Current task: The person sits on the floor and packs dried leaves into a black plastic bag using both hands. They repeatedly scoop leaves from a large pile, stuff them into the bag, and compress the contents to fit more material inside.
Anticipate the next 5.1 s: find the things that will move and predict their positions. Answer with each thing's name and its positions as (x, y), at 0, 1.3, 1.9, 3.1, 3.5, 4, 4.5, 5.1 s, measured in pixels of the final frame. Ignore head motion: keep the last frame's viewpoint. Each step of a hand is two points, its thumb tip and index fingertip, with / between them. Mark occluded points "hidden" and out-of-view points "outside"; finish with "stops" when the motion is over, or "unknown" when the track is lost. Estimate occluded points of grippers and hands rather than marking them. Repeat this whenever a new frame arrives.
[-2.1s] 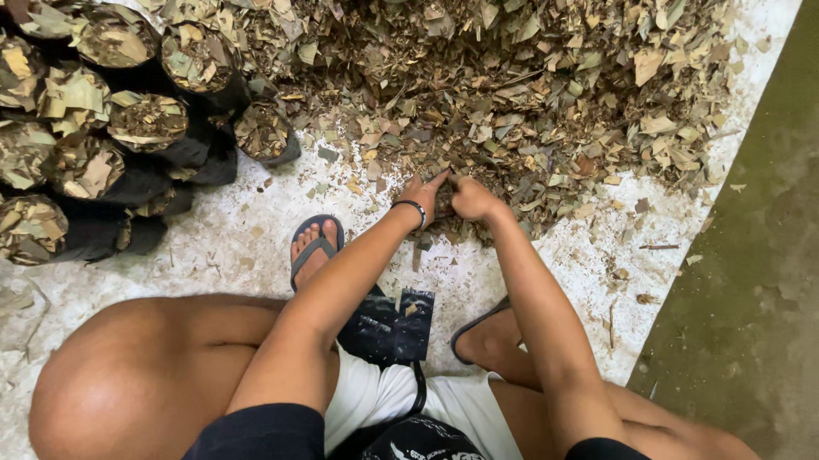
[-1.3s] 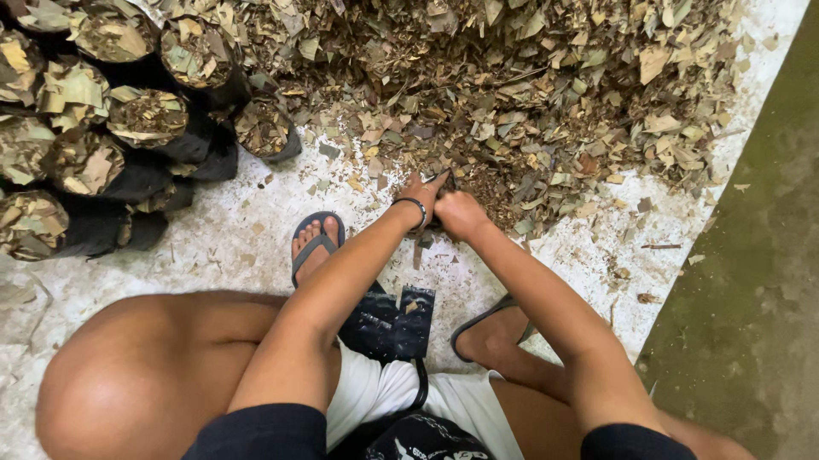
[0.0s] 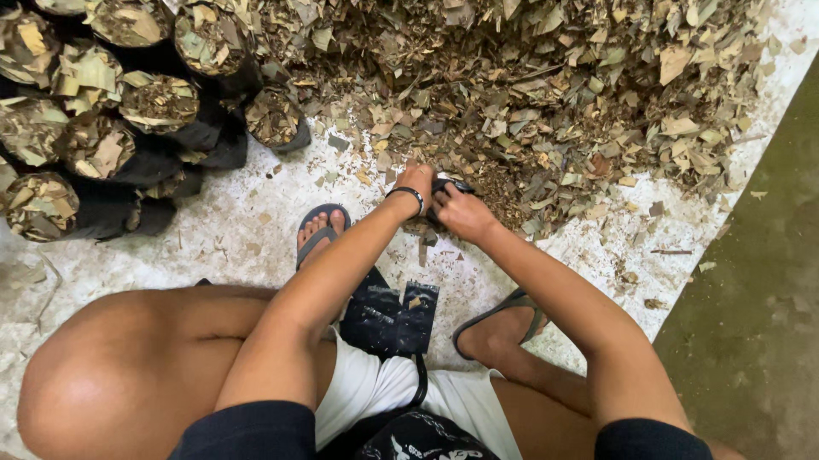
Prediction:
small black plastic bag: (440, 199) (446, 205) (451, 205) (457, 210) (444, 195) (369, 145) (366, 160) (350, 169)
left hand: (426, 199)/(430, 182) (429, 191)/(453, 178) (431, 198)/(460, 182) (434, 206)/(465, 189) (420, 212)/(439, 176) (331, 180)/(361, 117) (325, 190)/(365, 134) (311, 198)/(350, 140)
right hand: (446, 216)/(438, 205) (461, 196)/(462, 180) (475, 193)/(477, 190) (507, 264)/(508, 249) (499, 192)/(504, 169) (409, 301)/(392, 266) (485, 156)/(482, 138) (453, 178)/(462, 163)

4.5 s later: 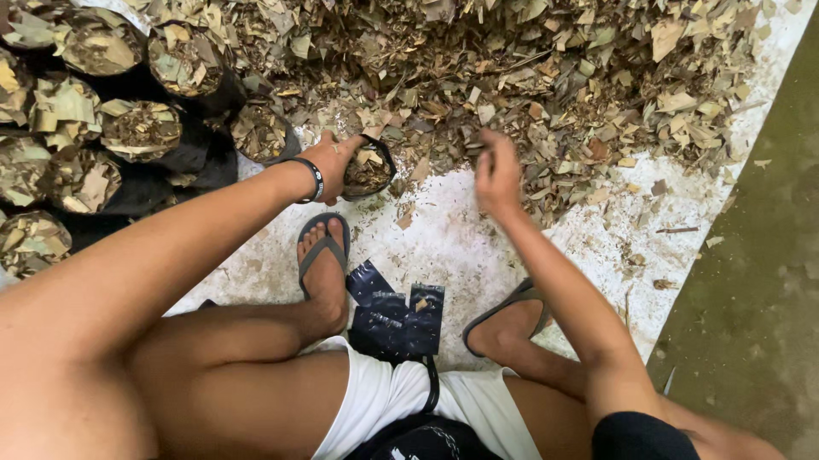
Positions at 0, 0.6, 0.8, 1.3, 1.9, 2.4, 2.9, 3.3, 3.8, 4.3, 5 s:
small black plastic bag: (365, 167) (349, 178) (364, 193) (411, 212) (467, 198) (470, 197) (473, 197) (474, 195) (474, 196) (467, 199) (467, 206)
left hand: (326, 203)/(361, 141) (313, 212)/(346, 148) (330, 215)/(364, 168) (379, 241)/(413, 189) (447, 220)/(457, 172) (453, 215)/(462, 171) (461, 215)/(466, 172) (465, 214)/(464, 172) (464, 214)/(467, 171) (449, 208)/(453, 171) (455, 205)/(462, 168)
right hand: (486, 153)/(482, 133) (456, 176)/(464, 159) (534, 132)/(530, 123) (469, 209)/(476, 175) (525, 160)/(482, 131) (524, 167)/(516, 132) (541, 152)/(563, 106) (526, 176)/(500, 136) (530, 172)/(533, 135) (483, 229)/(474, 172) (482, 219)/(475, 210)

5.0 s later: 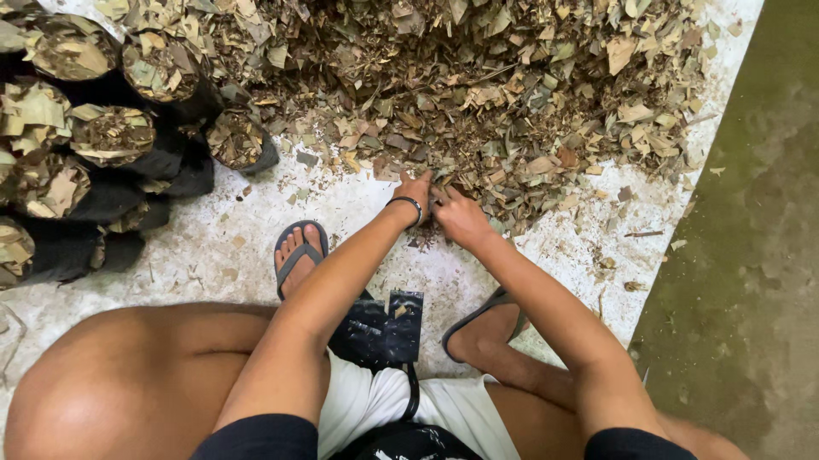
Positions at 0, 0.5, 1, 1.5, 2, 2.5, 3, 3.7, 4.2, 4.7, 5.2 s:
left hand: (422, 206)/(429, 171) (418, 219)/(427, 170) (421, 211)/(437, 172) (420, 218)/(437, 174) (422, 230)/(436, 180) (430, 221)/(443, 179) (431, 198)/(449, 170) (419, 218)/(431, 182) (410, 213)/(432, 178) (412, 211)/(421, 167) (418, 186)/(414, 181)
right hand: (448, 219)/(441, 210) (446, 215)/(434, 207) (445, 219)/(439, 207) (448, 210)/(445, 207) (445, 204)/(446, 201) (440, 224)/(445, 207) (442, 208)/(444, 203) (436, 206)/(434, 192) (444, 188)/(439, 155) (441, 211)/(436, 193) (425, 218)/(421, 190)

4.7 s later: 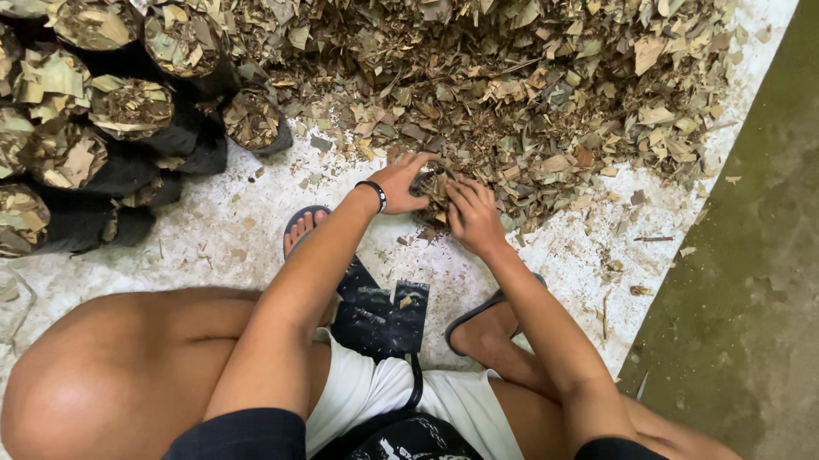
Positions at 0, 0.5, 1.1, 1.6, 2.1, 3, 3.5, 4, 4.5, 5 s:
left hand: (423, 203)/(435, 159) (430, 179)/(426, 173) (430, 168)/(430, 165) (426, 216)/(405, 179) (423, 193)/(414, 202) (420, 201)/(421, 205) (422, 193)/(416, 200) (421, 194)/(420, 201) (420, 193)/(405, 186) (435, 160)/(434, 155)
right hand: (452, 205)/(449, 187) (436, 211)/(434, 182) (438, 214)/(438, 184) (470, 194)/(462, 181) (451, 210)/(452, 179) (439, 200)/(430, 161) (448, 193)/(440, 161) (424, 206)/(458, 149) (427, 207)/(457, 145) (426, 216)/(443, 169)

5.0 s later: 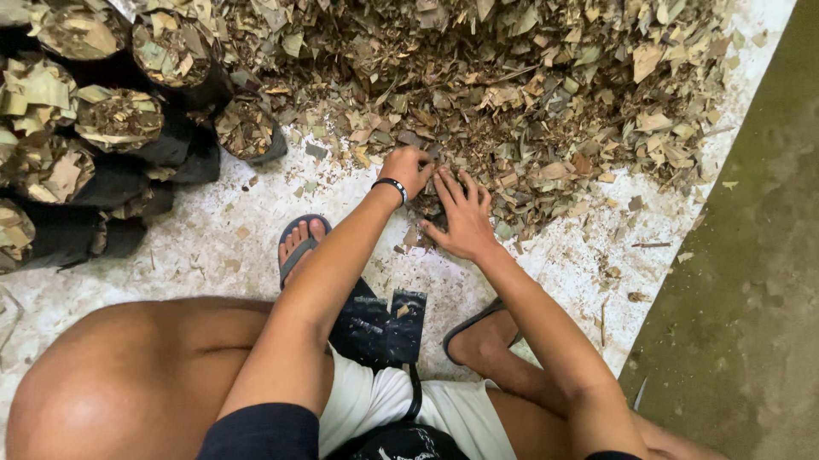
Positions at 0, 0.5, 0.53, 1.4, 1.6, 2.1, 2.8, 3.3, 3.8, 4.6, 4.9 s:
small black plastic bag: (434, 194) (435, 195) (434, 196) (448, 206) (447, 200) (448, 199) (429, 189) (433, 192) stops
left hand: (431, 165)/(430, 160) (431, 162)/(429, 161) (431, 162)/(429, 161) (449, 212)/(453, 203) (446, 218)/(447, 203) (451, 222)/(443, 203) (410, 176)/(403, 177) (414, 195)/(395, 198) (413, 187)/(408, 184) (404, 194)/(416, 160) (404, 216)/(400, 185)
right hand: (422, 223)/(439, 175) (415, 222)/(436, 176) (416, 220)/(437, 175) (466, 208)/(466, 196) (463, 206)/(466, 200) (464, 201)/(466, 200) (432, 206)/(436, 178) (423, 249)/(430, 231) (433, 227)/(422, 186) (465, 205)/(478, 190) (470, 183)/(464, 171)

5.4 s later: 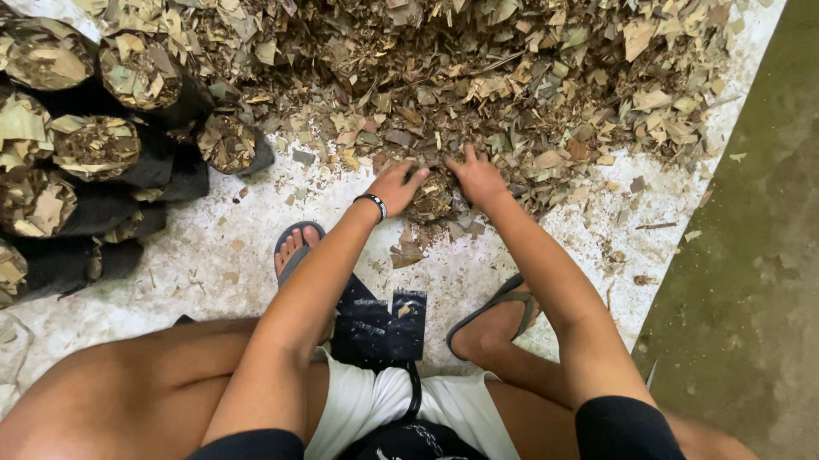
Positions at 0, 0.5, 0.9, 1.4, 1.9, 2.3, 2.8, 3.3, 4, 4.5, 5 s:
left hand: (427, 171)/(410, 160) (433, 185)/(422, 166) (438, 186)/(445, 184) (412, 182)/(414, 170) (409, 178)/(419, 168) (415, 178)/(421, 171) (420, 179)/(426, 172) (420, 182)/(425, 163) (439, 184)/(440, 178) (434, 183)/(437, 176) (435, 184)/(422, 171)
right hand: (466, 176)/(442, 154) (476, 170)/(485, 146) (476, 182)/(490, 162) (439, 214)/(430, 171) (410, 242)/(422, 195) (414, 228)/(421, 200) (419, 245)/(421, 195) (425, 238)/(425, 204) (434, 220)/(442, 191) (432, 214)/(435, 197) (460, 223)/(462, 212)

